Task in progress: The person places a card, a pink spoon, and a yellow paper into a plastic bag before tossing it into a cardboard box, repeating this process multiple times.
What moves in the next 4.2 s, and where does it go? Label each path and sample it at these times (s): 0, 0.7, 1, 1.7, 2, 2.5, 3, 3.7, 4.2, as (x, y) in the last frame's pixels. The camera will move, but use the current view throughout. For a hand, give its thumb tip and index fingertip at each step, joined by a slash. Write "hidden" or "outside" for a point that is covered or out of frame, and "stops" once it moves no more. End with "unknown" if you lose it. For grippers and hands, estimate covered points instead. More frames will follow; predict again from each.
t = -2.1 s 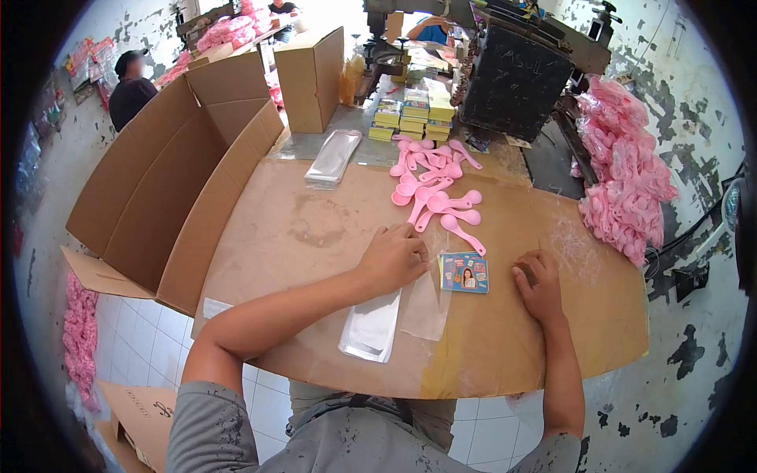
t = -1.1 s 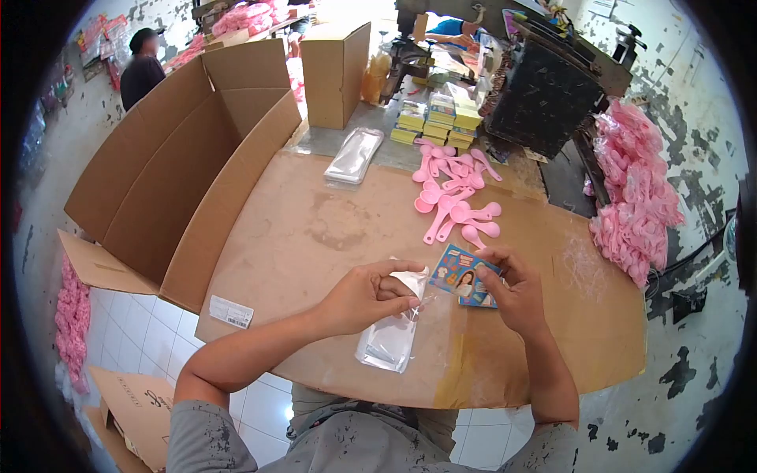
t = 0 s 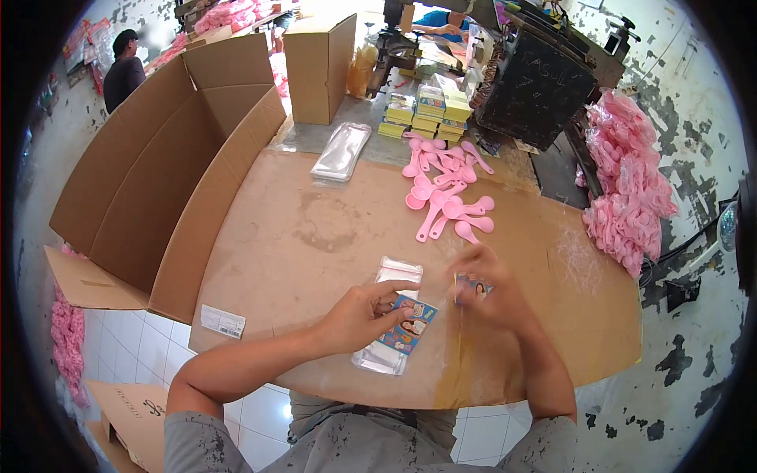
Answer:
clear plastic bag: (405, 322) (395, 317) (395, 333) (382, 349) (390, 333) (382, 334) (386, 333) (396, 318) (392, 323)
blue picture card with yellow back: (406, 324) (396, 316) (393, 335) (377, 360) (381, 343) (378, 349) (382, 344) (395, 325) (392, 329)
pink plastic spoon: (471, 236) (452, 276) (438, 303) (385, 347) (404, 323) (397, 321) (403, 320) (408, 294) (407, 294)
left hand: (408, 313)/(417, 289) (406, 299)/(415, 281) (410, 312)/(419, 300) (405, 321)/(422, 311) (401, 330)/(420, 294) (393, 304)/(407, 277) (399, 312)/(408, 276) (389, 286)/(398, 270) (389, 279)/(398, 287)
right hand: (459, 284)/(454, 268) (480, 272)/(471, 263) (458, 296)/(445, 280) (428, 338)/(413, 317) (424, 305)/(432, 295) (416, 278)/(418, 266) (433, 267)/(432, 259) (572, 264)/(576, 245) (411, 304)/(407, 290)

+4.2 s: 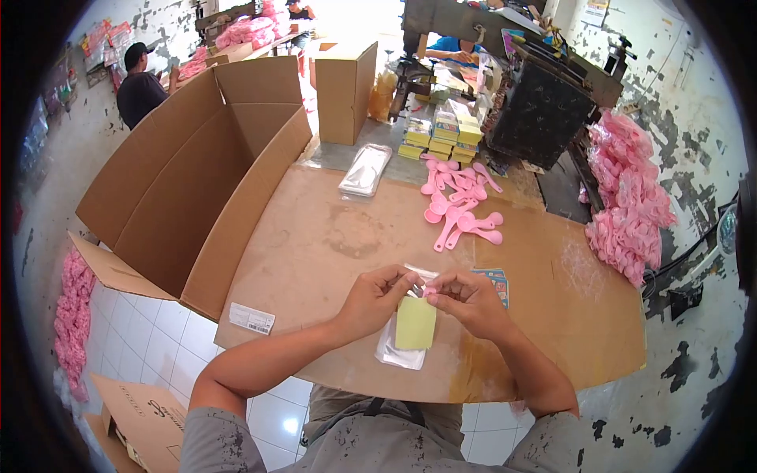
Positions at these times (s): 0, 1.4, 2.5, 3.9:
clear plastic bag: (415, 317) (435, 315) (436, 313) (432, 306)
blue picture card with yellow back: (415, 323) (434, 318) (435, 316) (432, 309)
pink plastic spoon: (427, 294) (444, 290) (447, 288) (439, 286)
right hand: (432, 300)/(429, 288) (453, 290)/(450, 283) (462, 293)/(452, 286) (448, 304)/(440, 274)

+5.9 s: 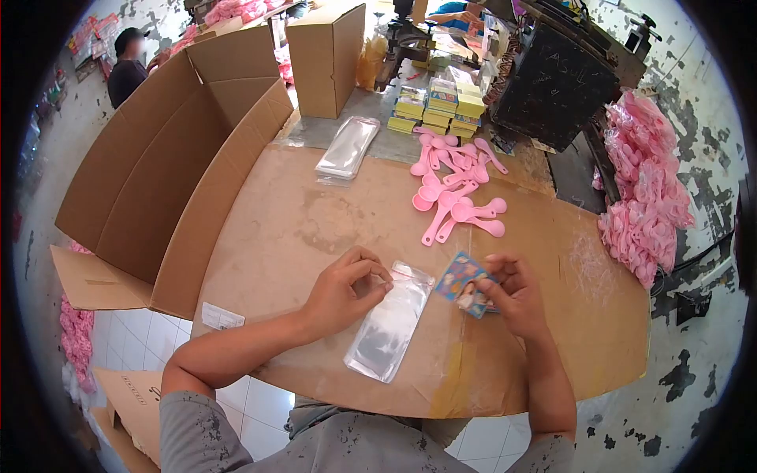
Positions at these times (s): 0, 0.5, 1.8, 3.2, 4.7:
blue picture card with yellow back: (466, 285) (443, 273) (384, 316) (379, 328) (387, 346)
pink plastic spoon: (484, 225) (484, 225) hidden (436, 300) (401, 313)
left hand: (386, 286)/(387, 277) (389, 287)/(390, 262) (391, 302)/(401, 273) (394, 305)/(407, 285) (391, 312)/(409, 283)
right hand: (479, 285)/(479, 275) (457, 271)/(452, 253) (469, 213)/(468, 192) (450, 292)/(439, 285) (431, 284)/(437, 271)

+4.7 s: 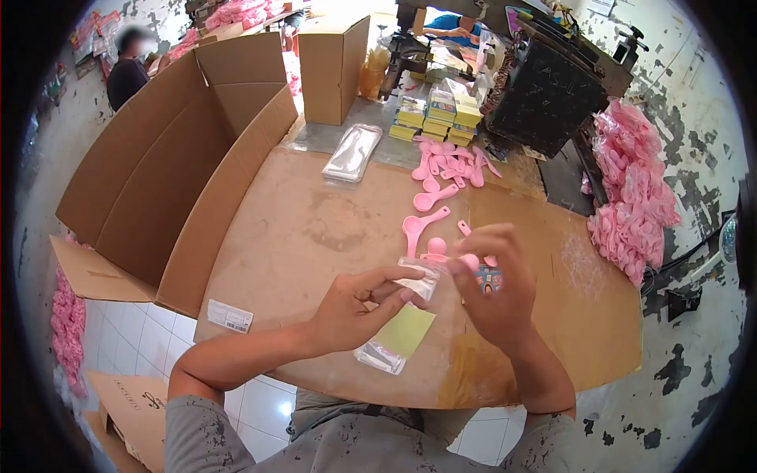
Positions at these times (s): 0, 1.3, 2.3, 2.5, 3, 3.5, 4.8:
clear plastic bag: (405, 317) (397, 321) (404, 311) (413, 309) (420, 309) (422, 315) hidden
blue picture card with yellow back: (403, 329) (394, 330) (403, 319) (411, 314) (418, 314) (422, 316) hidden
pink plastic spoon: (414, 300) (382, 358) hidden hidden (418, 343) (420, 345) hidden
clear plastic bag: (390, 331) (390, 331) (390, 331) (390, 331) (390, 331) (390, 331) (401, 313)
left hand: (406, 297)/(422, 271) (404, 298)/(414, 266) (401, 285)/(408, 280) (403, 284)/(413, 278) (404, 290)/(416, 280) (403, 292)/(416, 285) (396, 286)/(392, 268)
right hand: (446, 267)/(452, 254) (530, 279)/(533, 280) (536, 254)/(536, 244) (457, 297)/(454, 273) (441, 293)/(436, 286) (447, 299)/(440, 292) (494, 284)/(494, 263)

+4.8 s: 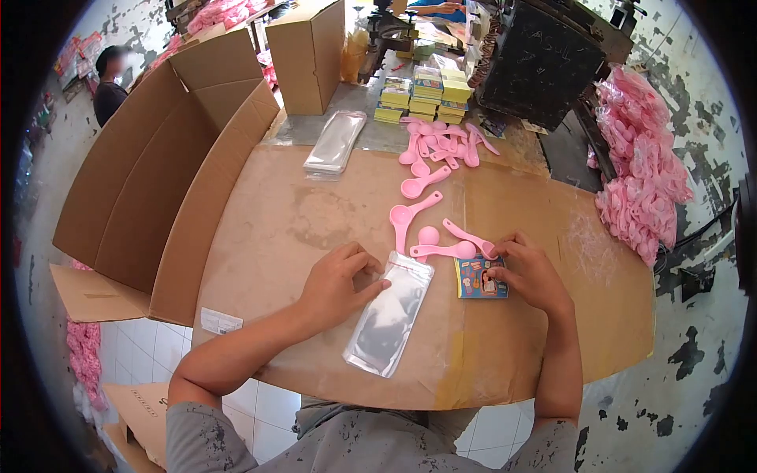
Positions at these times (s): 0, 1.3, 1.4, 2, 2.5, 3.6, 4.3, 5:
clear plastic bag: (389, 313) (385, 311) (386, 312) (385, 310) (394, 316) (379, 321) (374, 326) (382, 337)
blue picture card with yellow back: (481, 278) (452, 273) (451, 277) (445, 282) (412, 310) (374, 322) (353, 347) (368, 359)
pink plastic spoon: (446, 250) (446, 250) (446, 250) (446, 250) (446, 250) (425, 267) (356, 344) (360, 364)
left hand: (383, 284)/(378, 265) (385, 290)/(387, 265) (386, 291)/(390, 262) (395, 304)/(399, 266) (398, 317)/(406, 268) (394, 306)/(407, 281) (389, 311)/(409, 294) (386, 315)/(402, 281)
right hand: (493, 276)/(492, 252) (464, 281)/(458, 258) (462, 283)/(453, 263) (462, 285)/(456, 261) (431, 300)/(430, 271) (441, 250)/(435, 208) (411, 296)/(397, 289) (421, 290)/(416, 274)

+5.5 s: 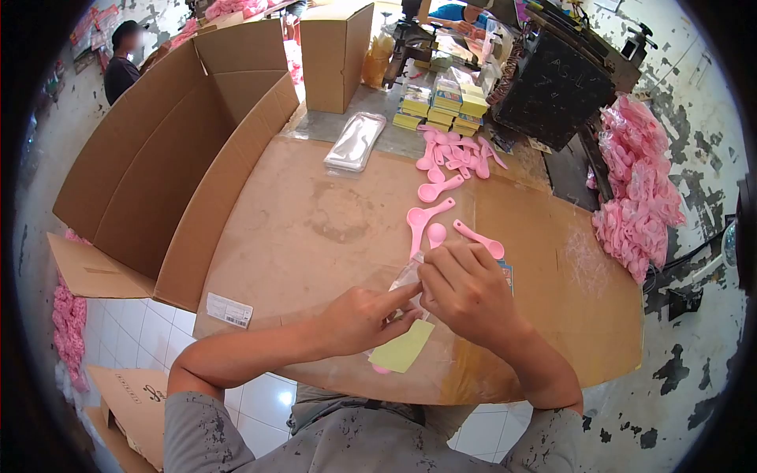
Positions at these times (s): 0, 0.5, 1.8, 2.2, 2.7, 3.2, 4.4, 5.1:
clear plastic bag: (406, 331) (409, 322) (423, 308) (425, 312) (423, 310) (424, 296) hidden hidden
blue picture card with yellow back: (402, 345) (406, 334) (422, 313) (424, 313) (423, 309) (423, 296) hidden hidden
pink plastic spoon: (382, 367) (397, 360) (418, 341) (420, 341) (419, 342) (438, 334) hidden hidden
blue picture card with yellow back: (498, 277) (498, 277) (498, 277) (498, 277) (498, 277) (498, 277) (445, 306) (449, 300)
left hand: (410, 315)/(423, 279) (408, 300)/(422, 274) (407, 289)/(423, 280) (409, 288)/(422, 278) (407, 287)/(420, 277) (401, 288)/(405, 261) (399, 275)/(398, 263) (412, 298)/(420, 269)
right hand: (432, 286)/(435, 272) (596, 257)/(595, 249) (450, 292)/(442, 284) (452, 297)/(444, 286) (445, 296)/(439, 280) (464, 297)/(457, 286) (450, 304)/(444, 291) (455, 295)/(452, 280)

